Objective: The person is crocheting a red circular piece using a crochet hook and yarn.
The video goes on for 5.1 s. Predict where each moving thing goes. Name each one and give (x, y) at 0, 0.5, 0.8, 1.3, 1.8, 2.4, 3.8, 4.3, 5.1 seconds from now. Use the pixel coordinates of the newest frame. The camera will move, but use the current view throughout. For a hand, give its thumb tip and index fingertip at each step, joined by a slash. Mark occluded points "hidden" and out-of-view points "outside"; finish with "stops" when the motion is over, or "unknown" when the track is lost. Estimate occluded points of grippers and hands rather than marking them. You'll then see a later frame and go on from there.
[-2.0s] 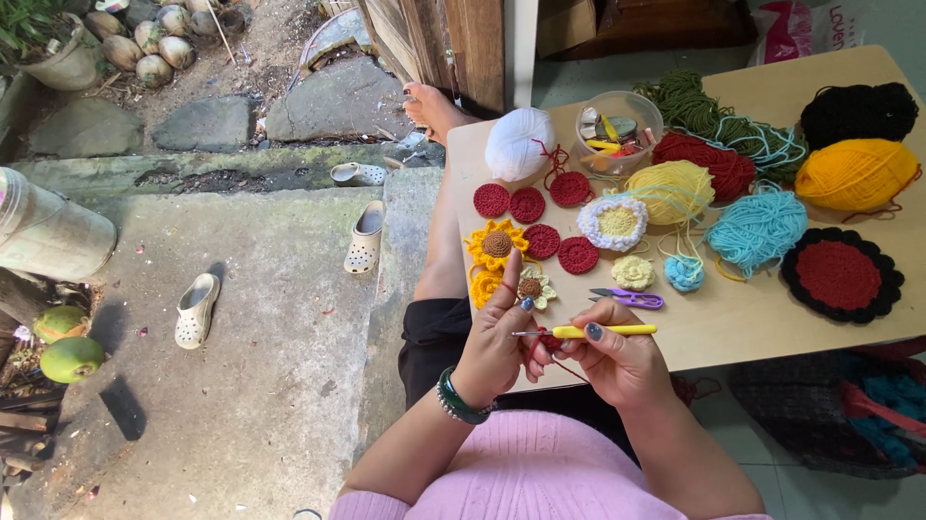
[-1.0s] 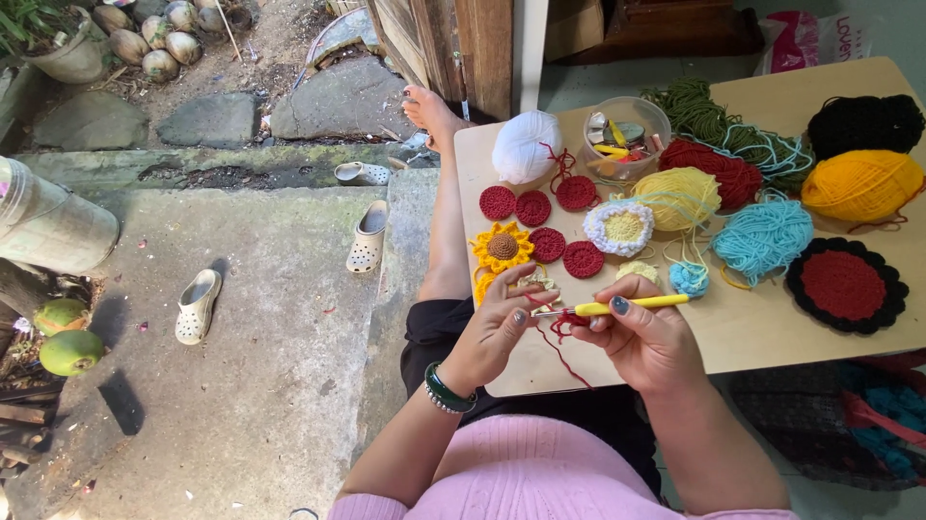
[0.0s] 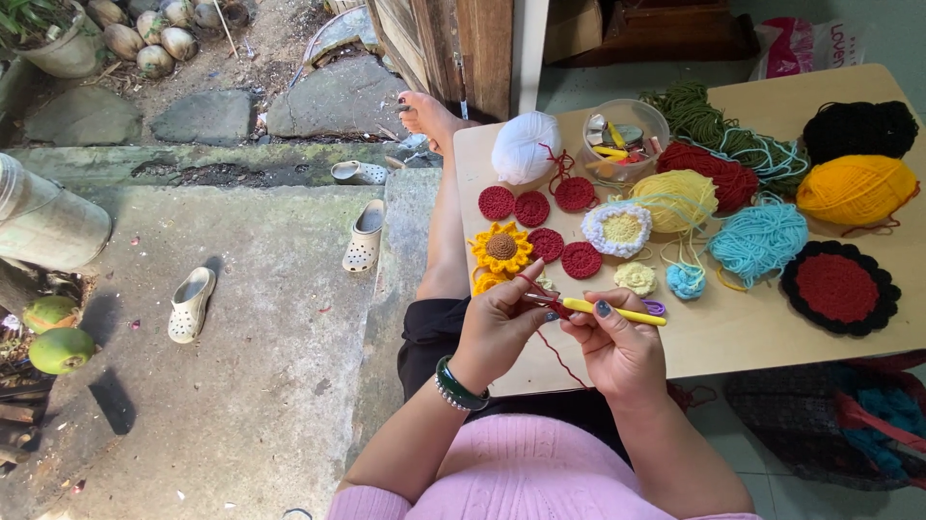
yellow crochet hook: (599, 309) (604, 305) (600, 306) (605, 310) (603, 301) (635, 325) (643, 356) (618, 315) (602, 313)
small red crochet piece with trailing yarn: (558, 308) (553, 307) (557, 307) (565, 296) (575, 308) (567, 333) (553, 333) (554, 330) (556, 320)
left hand: (553, 313)/(542, 259) (545, 312)/(539, 260) (552, 307)/(536, 256) (548, 306)/(529, 253) (558, 322)/(549, 273) (547, 338)/(551, 276) (540, 311)/(553, 281) (556, 351)/(560, 279) (549, 321)/(549, 272)
right hand: (603, 305)/(593, 296) (609, 298)/(597, 290) (608, 303)/(595, 295) (606, 306)/(602, 295) (612, 305)/(607, 291) (626, 332)/(617, 326) (629, 357)/(614, 348) (624, 310)/(610, 308) (606, 307)/(597, 300)

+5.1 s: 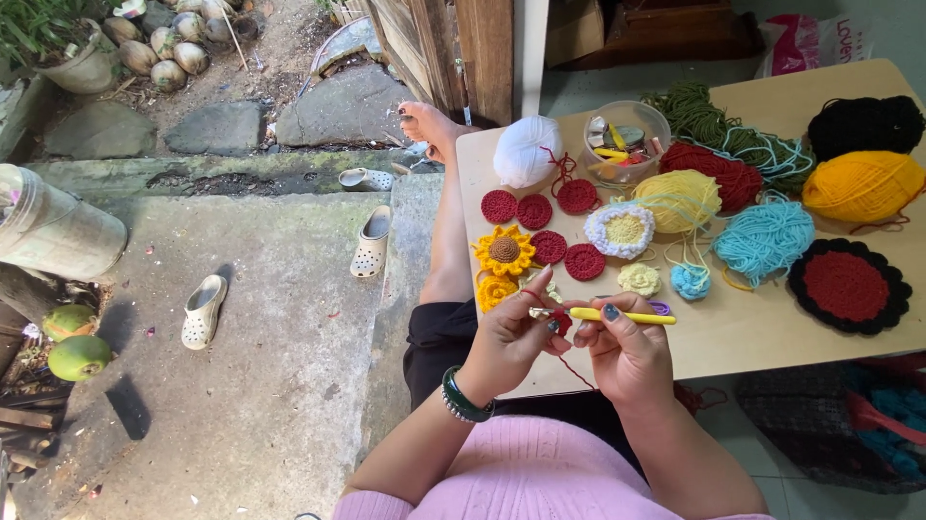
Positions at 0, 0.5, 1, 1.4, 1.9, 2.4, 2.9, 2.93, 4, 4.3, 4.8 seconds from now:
yellow crochet hook: (605, 315) (599, 322) (599, 315) (597, 323) (621, 325) (643, 345) (663, 357) (662, 357) (618, 323) (628, 328) (638, 332)
small red crochet piece with trailing yarn: (558, 322) (555, 325) (555, 313) (553, 309) (563, 324) (554, 333) (558, 346) (558, 346) (551, 334) (553, 346) (552, 353)
left hand: (551, 323)/(551, 274) (564, 332)/(545, 265) (561, 326)/(538, 265) (555, 315)/(531, 280) (569, 339)/(549, 265) (563, 353)/(550, 275) (561, 365)/(565, 289) (560, 365)/(565, 290) (563, 354)/(553, 278) (563, 370)/(561, 288) (561, 375)/(564, 293)
right hand: (609, 308)/(599, 302) (598, 316)/(589, 310) (604, 311)/(596, 304) (598, 318)/(593, 309) (619, 328)/(613, 320) (639, 353)/(631, 345) (658, 363)/(649, 358) (659, 363)/(648, 359) (620, 318)/(607, 310) (630, 327)/(617, 321) (642, 335)/(627, 331)

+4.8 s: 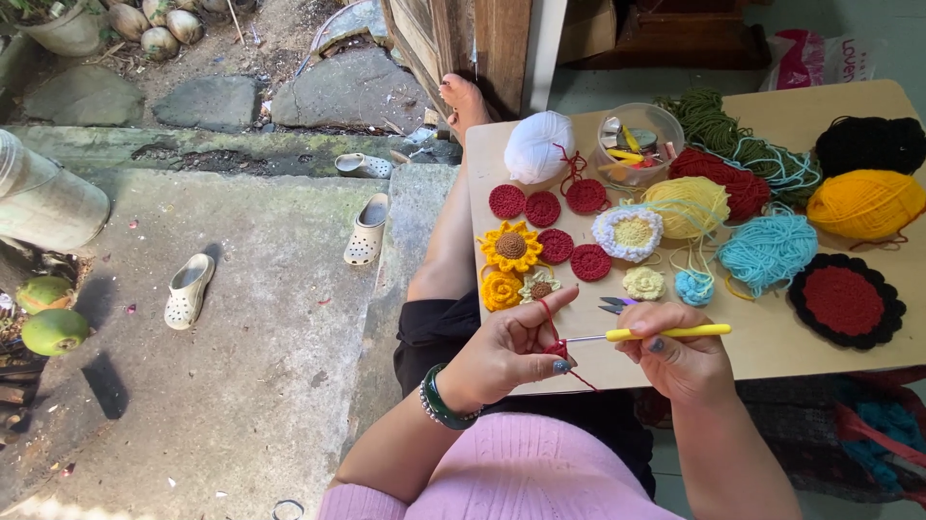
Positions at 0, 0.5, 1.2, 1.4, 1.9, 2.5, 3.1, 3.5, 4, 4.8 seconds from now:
yellow crochet hook: (648, 334) (655, 348) (648, 345) (624, 340) (608, 320) (598, 329) (616, 337) (643, 358) (660, 375) (607, 340)
small red crochet piece with trailing yarn: (558, 351) (559, 351) (556, 352) (567, 349) (569, 317) (554, 324) (559, 332) (554, 342) (553, 363) (559, 340)
left hand: (567, 373)/(573, 291) (565, 373)/(572, 293) (563, 366)/(577, 293) (566, 355)/(570, 288) (566, 330)/(548, 270) (563, 331)/(534, 265) (570, 350)/(546, 267) (566, 364)/(550, 272) (555, 383)/(572, 301) (572, 352)/(562, 273)
right hand: (652, 337)/(636, 332) (654, 356)/(640, 353) (650, 350)/(634, 344) (628, 343)/(613, 332) (624, 316)/(608, 308) (606, 325)/(599, 313) (618, 339)/(609, 326) (638, 367)/(632, 357) (662, 386)/(644, 375) (615, 337)/(604, 329)

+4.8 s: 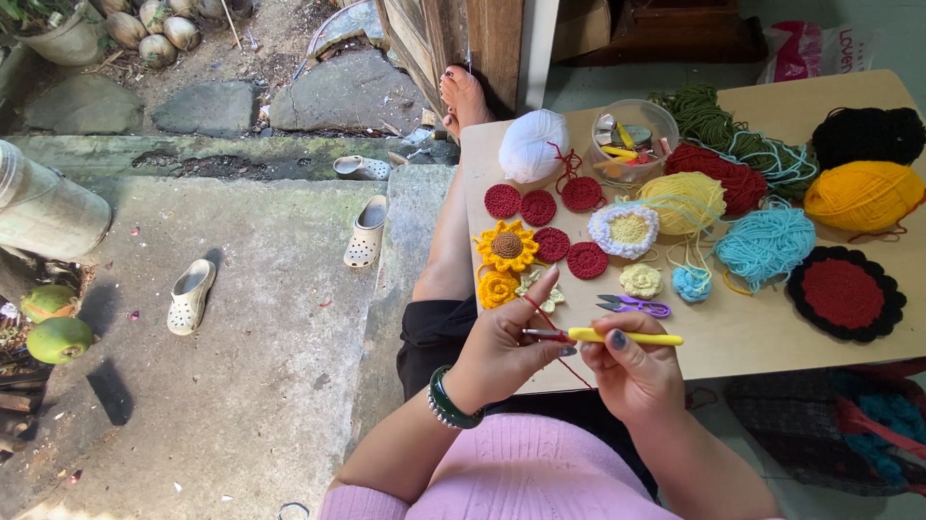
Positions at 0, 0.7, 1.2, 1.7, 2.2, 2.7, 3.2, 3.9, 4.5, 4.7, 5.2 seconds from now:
yellow crochet hook: (605, 337) (603, 312) (600, 312) (589, 313) (590, 314) (586, 320) (586, 320) (621, 332) (607, 328) (590, 329) (591, 335)
small red crochet piece with trailing yarn: (556, 338) (555, 312) (556, 319) (555, 318) (552, 318) (547, 315) (550, 330) (569, 340) (562, 330) stops
left hand: (569, 349)/(557, 271) (539, 333)/(537, 260) (547, 335)/(538, 265) (540, 323)/(548, 271) (547, 333)/(545, 271) (545, 328)/(537, 262) (547, 324)/(529, 257) (560, 343)/(546, 267) (556, 334)/(534, 261) (555, 335)/(537, 264) (556, 341)/(543, 265)
right hand: (612, 334)/(601, 326) (610, 310)/(599, 295) (604, 310)/(593, 295) (601, 312)/(587, 299) (597, 312)/(585, 298) (591, 319)/(585, 307) (569, 327)/(572, 293) (629, 328)/(601, 319) (572, 331)/(566, 313) (569, 325)/(562, 316) (582, 328)/(569, 326)

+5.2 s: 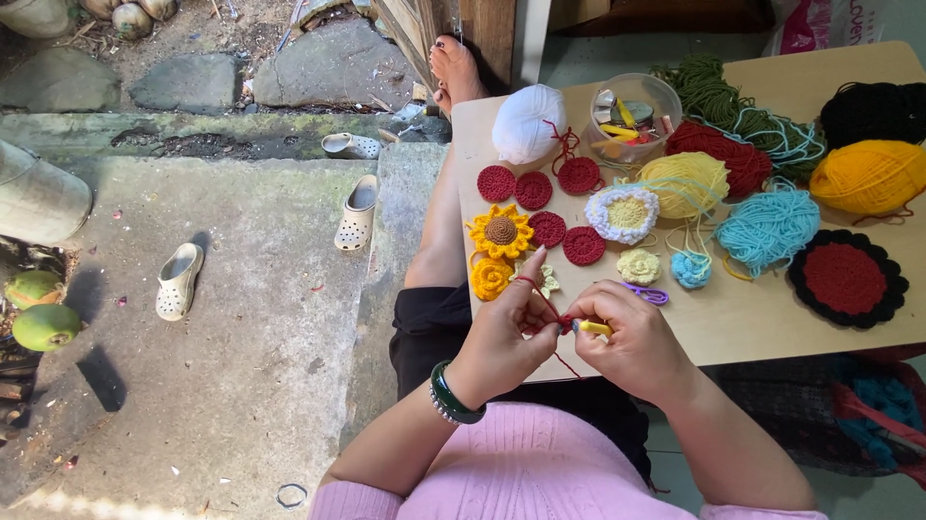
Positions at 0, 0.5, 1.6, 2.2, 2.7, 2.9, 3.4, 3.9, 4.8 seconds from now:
yellow crochet hook: (593, 328) (598, 327) (650, 358) (637, 332) (610, 325) (613, 311) (606, 324) (605, 334) (637, 314)
right hand: (583, 320)/(570, 319) (575, 323)/(572, 325) (657, 346)/(618, 337) (662, 323)/(616, 317) (611, 324)/(596, 307) (615, 309)/(601, 293) (606, 320)/(585, 302) (590, 331)/(584, 316) (648, 314)/(624, 306)

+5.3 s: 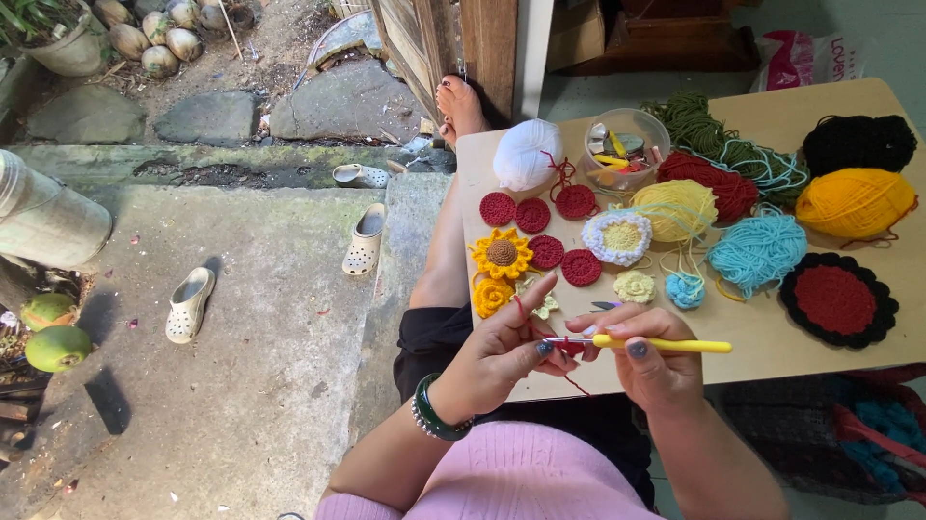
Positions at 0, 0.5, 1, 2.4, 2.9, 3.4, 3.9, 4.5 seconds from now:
yellow crochet hook: (639, 344) (609, 363) (607, 332) (634, 349) (612, 374) (626, 389) (627, 343) (619, 334)
small red crochet piece with trailing yarn: (569, 347) (568, 337) (572, 319) (571, 338) (569, 333) (568, 352) (572, 364) (567, 337)
left hand: (552, 353)/(554, 277) (555, 335)/(525, 256) (561, 339)/(537, 270) (539, 330)/(564, 277) (565, 330)/(567, 272) (550, 352)/(570, 291) (544, 347)/(574, 300) (555, 340)/(533, 276)
right hand: (637, 346)/(612, 338) (604, 365)/(591, 347) (613, 337)/(604, 325) (613, 345)/(602, 333) (587, 360)/(576, 338) (606, 394)/(596, 380) (645, 341)/(610, 343) (616, 324)/(595, 319)

